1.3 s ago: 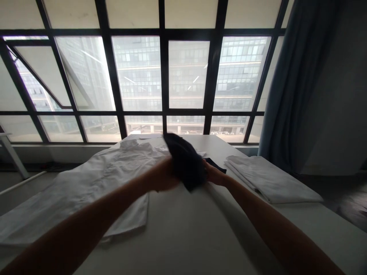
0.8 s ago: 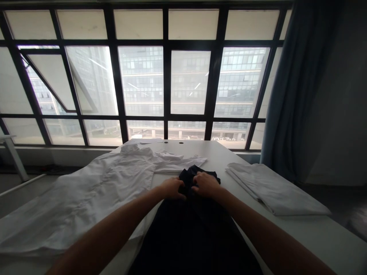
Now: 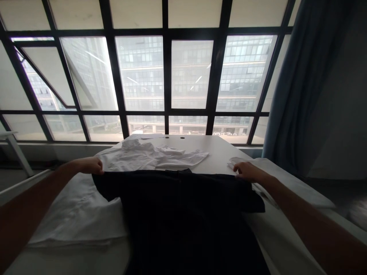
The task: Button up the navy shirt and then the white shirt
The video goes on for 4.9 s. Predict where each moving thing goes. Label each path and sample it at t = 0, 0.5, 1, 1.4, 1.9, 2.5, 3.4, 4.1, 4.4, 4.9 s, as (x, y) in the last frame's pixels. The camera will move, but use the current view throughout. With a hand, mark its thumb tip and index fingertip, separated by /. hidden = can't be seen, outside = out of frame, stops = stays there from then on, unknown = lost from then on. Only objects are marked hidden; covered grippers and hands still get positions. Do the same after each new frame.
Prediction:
navy short-sleeved shirt: (186, 218) (182, 218) (182, 218) (182, 216) (182, 217) (182, 218) (183, 219) (185, 229) stops
left hand: (110, 167)/(102, 167) (172, 171)/(168, 174) (171, 168)/(167, 166) (168, 167)/(166, 162) (172, 165)/(171, 160) (161, 165)/(165, 162) (173, 181)/(174, 182) (177, 181)/(178, 183) stops
right hand: (235, 180)/(232, 176) (185, 168)/(190, 173) (187, 164)/(188, 165) (186, 159)/(188, 160) (187, 162)/(184, 159) (194, 167)/(191, 163) (177, 182)/(180, 184) (181, 182)/(182, 187) stops

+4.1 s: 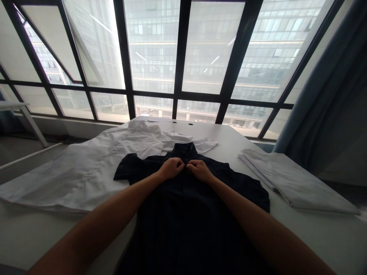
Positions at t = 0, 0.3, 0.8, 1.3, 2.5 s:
navy short-sleeved shirt: (188, 210) (188, 210) (188, 212) (187, 211) (190, 225)
left hand: (184, 165)/(184, 166) (183, 165)/(183, 166) (183, 165)/(184, 167) (176, 154)/(178, 157) (184, 174)/(186, 178)
right hand: (187, 166)/(188, 171) (187, 166)/(189, 171) (188, 168)/(190, 171) (195, 159)/(194, 163) (190, 172)/(190, 177)

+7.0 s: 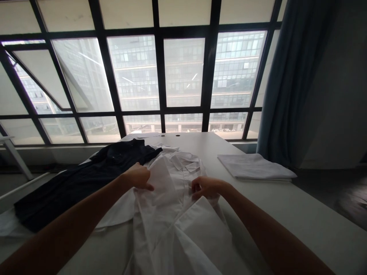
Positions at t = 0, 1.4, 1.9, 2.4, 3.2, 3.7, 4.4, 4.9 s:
white button-up shirt: (178, 210) (176, 192) (178, 204) (168, 192) (171, 206) (169, 206) stops
left hand: (156, 190)/(144, 186) (147, 171)/(146, 166) (161, 174)/(157, 175) (155, 164)/(152, 167) (153, 174)/(153, 174) (156, 174)/(151, 173) (158, 171)/(151, 175) (143, 165)/(141, 165)

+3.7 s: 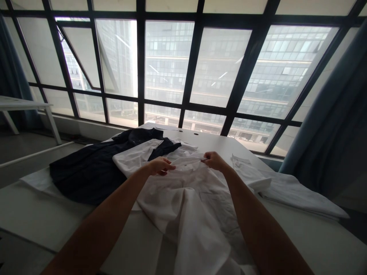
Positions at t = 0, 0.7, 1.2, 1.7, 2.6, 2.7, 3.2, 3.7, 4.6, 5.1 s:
left hand: (179, 169)/(172, 167) (180, 166)/(172, 168) (165, 156)/(162, 156) (168, 154)/(168, 153) (183, 171)/(182, 171) (183, 171)/(182, 172) (183, 168)/(184, 167) (182, 163)/(182, 166) (181, 163)/(181, 160) (184, 163)/(182, 161)
right hand: (201, 162)/(206, 162) (199, 147)/(192, 159) (196, 151)/(187, 153) (182, 165)/(178, 160) (186, 173)/(184, 171) (186, 173)/(185, 171) (186, 169)/(187, 169) (184, 164)/(184, 165) (183, 165)/(182, 167) (185, 166)/(184, 166)

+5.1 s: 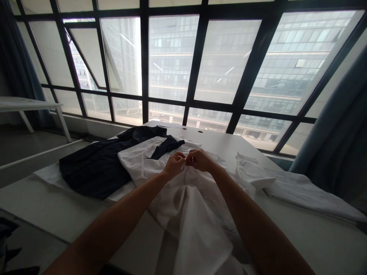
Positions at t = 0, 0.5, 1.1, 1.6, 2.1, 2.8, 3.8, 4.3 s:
left hand: (185, 161)/(184, 159) (173, 152)/(175, 152) (192, 175)/(193, 177) (192, 176)/(194, 177) (195, 174)/(194, 174) (191, 173)/(187, 177) (194, 176)/(192, 179) (188, 175)/(189, 174)
right hand: (187, 163)/(186, 164) (197, 154)/(197, 154) (198, 159)/(195, 155) (198, 178)/(197, 179) (197, 176)/(197, 178) (195, 174)/(197, 175) (194, 177)/(198, 184) (200, 171)/(203, 178)

